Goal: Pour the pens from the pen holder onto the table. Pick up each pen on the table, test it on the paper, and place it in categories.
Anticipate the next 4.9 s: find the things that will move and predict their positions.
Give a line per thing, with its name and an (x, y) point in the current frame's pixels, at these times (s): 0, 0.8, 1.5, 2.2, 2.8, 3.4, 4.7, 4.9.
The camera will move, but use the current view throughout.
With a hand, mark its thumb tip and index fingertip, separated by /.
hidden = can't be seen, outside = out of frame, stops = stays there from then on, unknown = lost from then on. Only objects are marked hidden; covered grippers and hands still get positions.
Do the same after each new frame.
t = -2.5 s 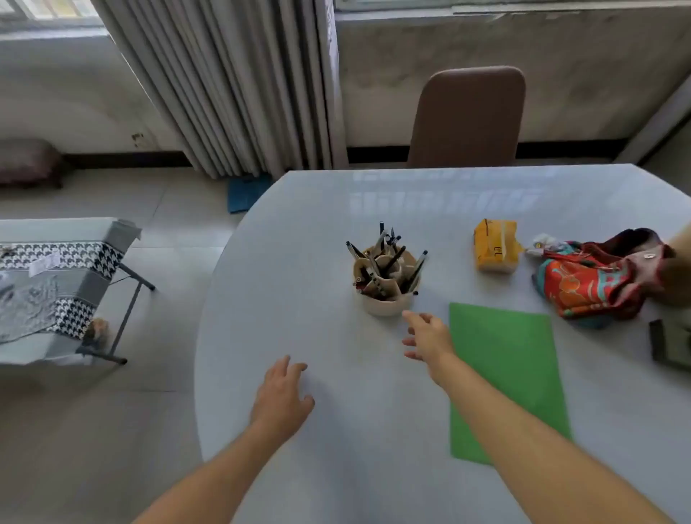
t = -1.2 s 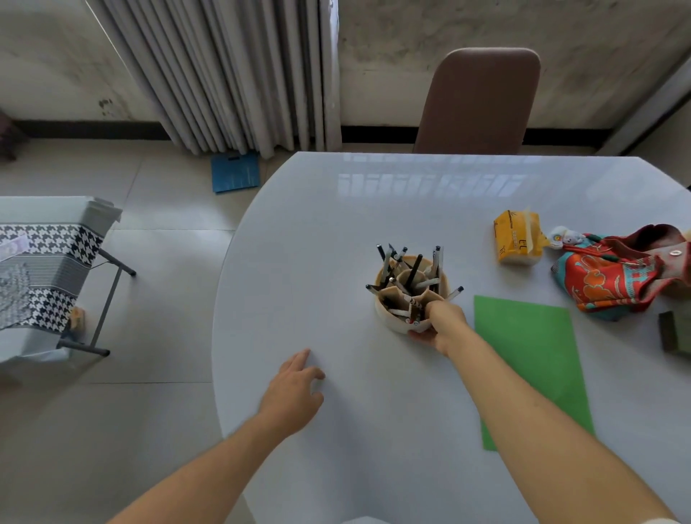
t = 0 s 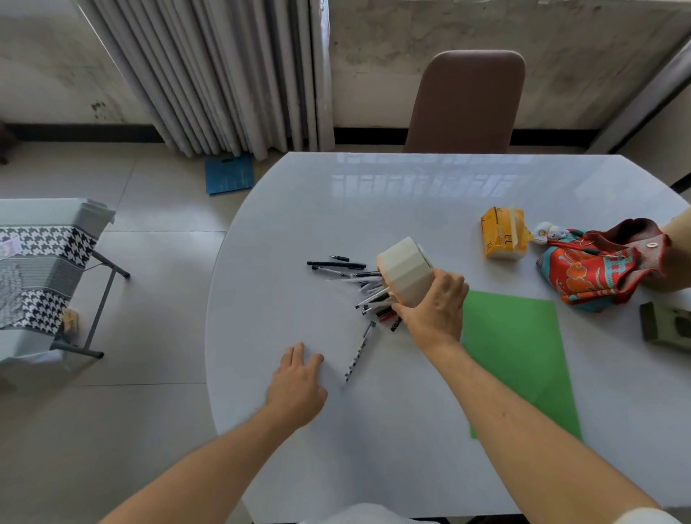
beige pen holder: (406, 271) (420, 274) (468, 260) (458, 257) stops
green paper sheet: (520, 362) (520, 362) (520, 362) (520, 362) (520, 362) (520, 362) (480, 427) (483, 428)
uncapped clear pen with black grip: hidden (377, 220) (377, 220) (377, 220) (373, 191) (379, 226) (512, 422) (530, 395)
bunch of black and clear pens: (367, 294) (357, 309) stops
left hand: (317, 384)/(319, 355) (325, 383)/(319, 349) (322, 386)/(319, 350) (318, 386)/(320, 354) (317, 373)/(320, 355) (320, 378)/(321, 360) (408, 440)/(420, 400) (412, 442)/(418, 401)
right hand: (393, 309)/(433, 276) (427, 311)/(446, 271) (465, 273)/(496, 270) (490, 257)/(491, 263) (391, 216)/(382, 203) (386, 250)/(366, 247) (466, 414)/(462, 393) (480, 385)/(478, 370)

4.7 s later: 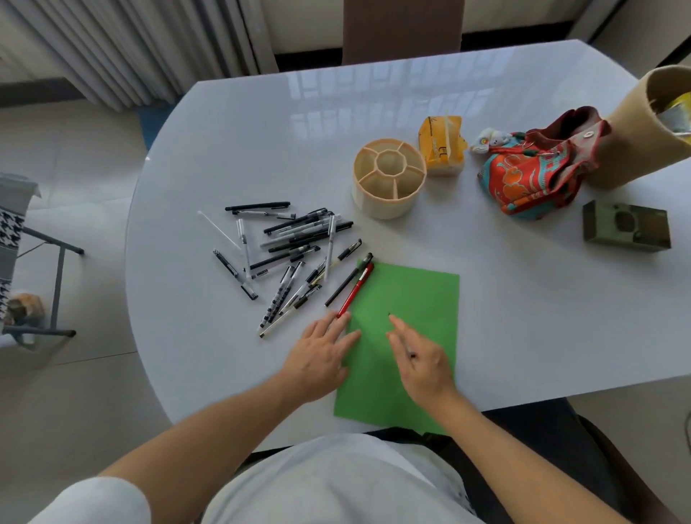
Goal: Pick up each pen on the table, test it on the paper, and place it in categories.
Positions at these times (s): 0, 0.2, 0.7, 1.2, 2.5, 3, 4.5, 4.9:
green paper sheet: (396, 346) (399, 347) (415, 360) (396, 360) stops
uncapped clear pen with black grip: (402, 336) (419, 307) (420, 331) (404, 301) (468, 291) (487, 297) (449, 306) (449, 306)
red pen: (355, 290) (355, 290) (355, 290) (355, 290) (355, 290) (355, 290) (390, 291) (356, 287)
left hand: (344, 368)/(356, 329) (348, 369)/(354, 331) (364, 354)/(361, 299) (364, 363)/(360, 317) (360, 354)/(357, 326) (347, 362)/(343, 331) (337, 332)/(332, 332) (341, 346)/(335, 338)
right hand: (394, 336)/(392, 317) (410, 307)/(409, 293) (415, 345)/(409, 324) (390, 301)/(386, 293) (482, 313)/(467, 286) (493, 324)/(486, 307) (385, 290)/(383, 300) (355, 288)/(353, 287)

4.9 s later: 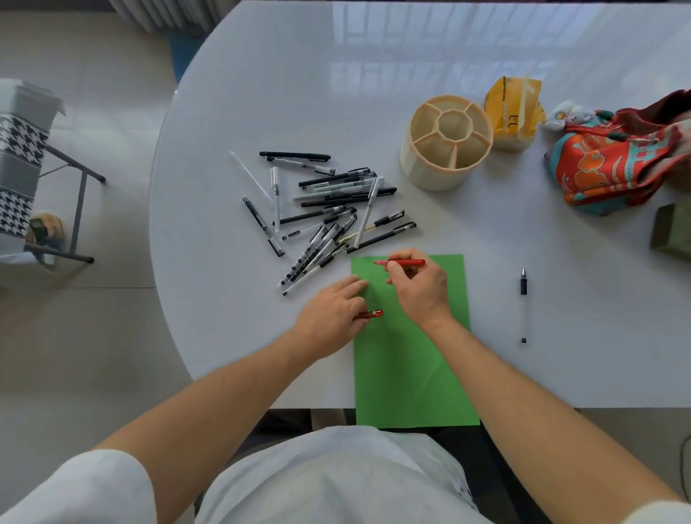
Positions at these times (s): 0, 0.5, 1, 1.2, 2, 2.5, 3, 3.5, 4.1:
red pen: (402, 263) (416, 257) (421, 290) (414, 295) (515, 305) (513, 298) stops
black pen: (381, 238) (381, 238) (381, 238) (381, 238) (381, 238) (377, 239) (413, 249) (413, 289) (411, 277)
left hand: (365, 319)/(360, 310) (368, 316)/(362, 309) (369, 309)/(362, 304) (369, 312)/(364, 307) (359, 325)/(366, 300) (352, 327)/(365, 302) (352, 324)/(364, 306) (374, 310)/(368, 295) (375, 281)/(365, 287)
right hand: (392, 262)/(389, 260) (407, 257)/(405, 255) (410, 291)/(407, 292) (405, 292)/(401, 294) (501, 294)/(505, 288) (415, 242)/(405, 228) (422, 261)/(420, 254) (404, 286)/(398, 291) (403, 273)/(396, 283)

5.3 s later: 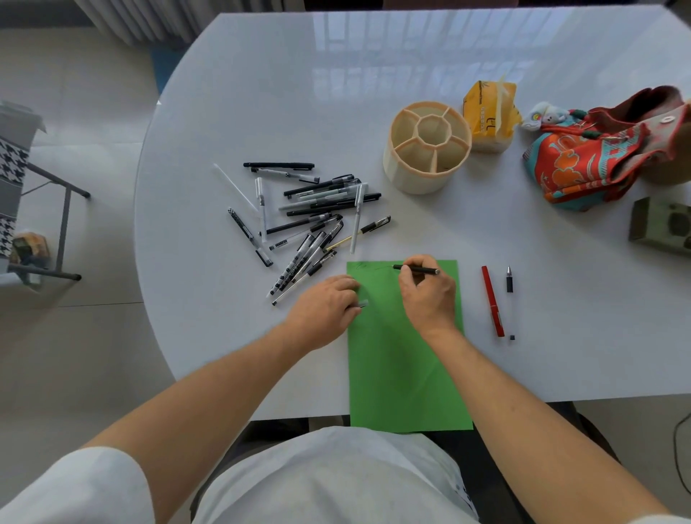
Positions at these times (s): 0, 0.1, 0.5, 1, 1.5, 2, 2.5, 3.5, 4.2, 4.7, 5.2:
black pen: (417, 269) (423, 269) (423, 286) (409, 292) (483, 304) stops
yellowish pen with black cap: (360, 233) (360, 233) (360, 233) (360, 233) (360, 233) (354, 236) (384, 249) (426, 269) (432, 282) (405, 294) (261, 285)
left hand: (360, 306)/(355, 307) (360, 305)/(356, 306) (365, 297)/(361, 300) (371, 304)/(363, 309) (354, 338)/(360, 310) (343, 332)/(357, 310) (343, 331)/(357, 314) (363, 316)/(355, 312) (371, 303)/(364, 300) (371, 308)/(361, 313) (258, 313)/(257, 321)
right hand: (406, 268)/(404, 266) (413, 267)/(410, 265) (407, 283)/(405, 285) (389, 291)/(389, 296) (478, 304)/(480, 299) (383, 243)/(372, 226) (397, 257)/(395, 252) (408, 266)/(405, 265) (415, 283)/(412, 284) (387, 299)/(384, 303) (359, 223)/(362, 230)

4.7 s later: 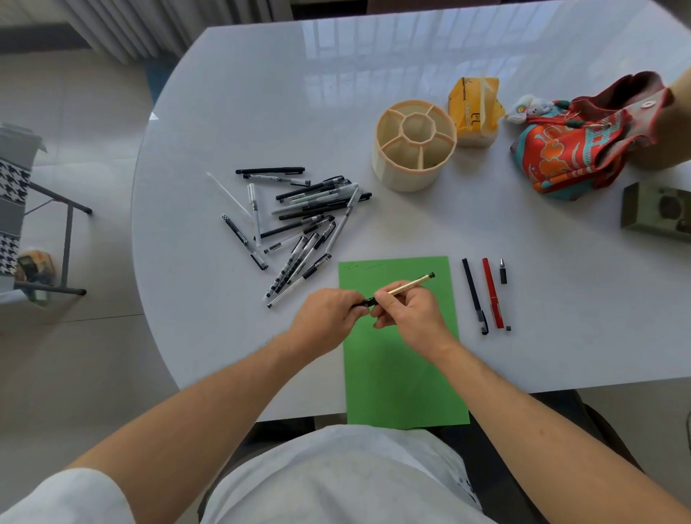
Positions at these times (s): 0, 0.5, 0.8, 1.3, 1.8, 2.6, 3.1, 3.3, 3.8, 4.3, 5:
yellowish pen with black cap: (398, 290) (256, 288) (232, 305) (228, 308) stops
pale grey pen with clear cap: (343, 218) (343, 218) (350, 219) (357, 302) (416, 292) (411, 268) (439, 280) (432, 286) (431, 289) (463, 279) (469, 291)
left hand: (365, 305)/(356, 310) (255, 316)/(254, 324) (231, 335)/(226, 337) (334, 304)/(339, 283) (376, 303)/(371, 306) (372, 306)/(368, 301) (380, 289)/(374, 286) (384, 293)/(380, 290) (396, 300)/(389, 303) (359, 322)/(363, 306) (335, 345)/(346, 325)
right hand: (380, 295)/(378, 300) (350, 223)/(354, 229) (349, 219)/(357, 235) (362, 308)/(362, 304) (402, 290)/(395, 297) (400, 265)/(396, 262) (419, 280)/(419, 282) (414, 285)/(414, 287) (420, 289)/(417, 291) (466, 285)/(468, 285) (322, 275)/(312, 273)

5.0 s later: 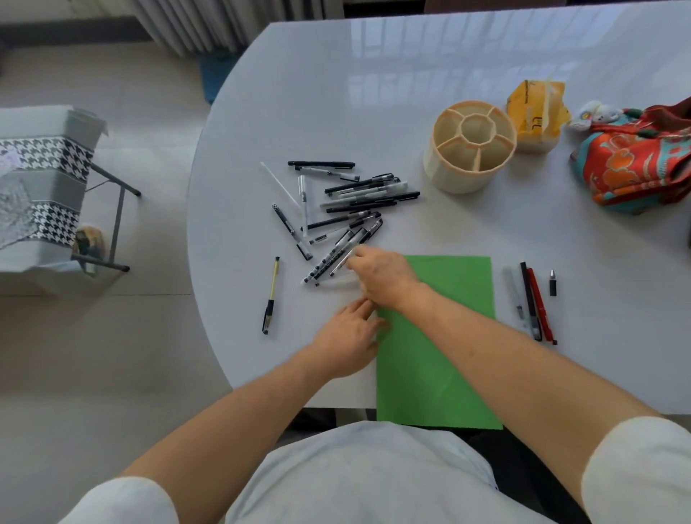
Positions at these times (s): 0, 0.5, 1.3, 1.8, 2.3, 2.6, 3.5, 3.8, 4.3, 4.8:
clear pen with black cap: (347, 268) (445, 278) (468, 270) (489, 263) (468, 290) (469, 289) (292, 291) (257, 280) (262, 284) (262, 284)
clear pen with black cap: (357, 246) (357, 246) (357, 246) (357, 246) (357, 246) (357, 246) (357, 246) (354, 253) (400, 256) (455, 281)
left hand: (374, 341)/(386, 322) (406, 304)/(406, 289) (407, 310)/(403, 306) (405, 308)/(401, 307) (418, 301)/(413, 301) (418, 301)/(412, 304) (293, 298)/(295, 301) (256, 303)/(252, 301) (328, 293)/(326, 279) (421, 291)/(412, 294)
right hand: (366, 270)/(356, 267) (431, 285)/(428, 282) (454, 268)/(449, 262) (474, 262)/(470, 259) (448, 289)/(445, 291) (450, 286)/(447, 290) (333, 266)/(336, 273) (375, 245)/(363, 244) (396, 269)/(393, 265) (440, 281)/(436, 286)

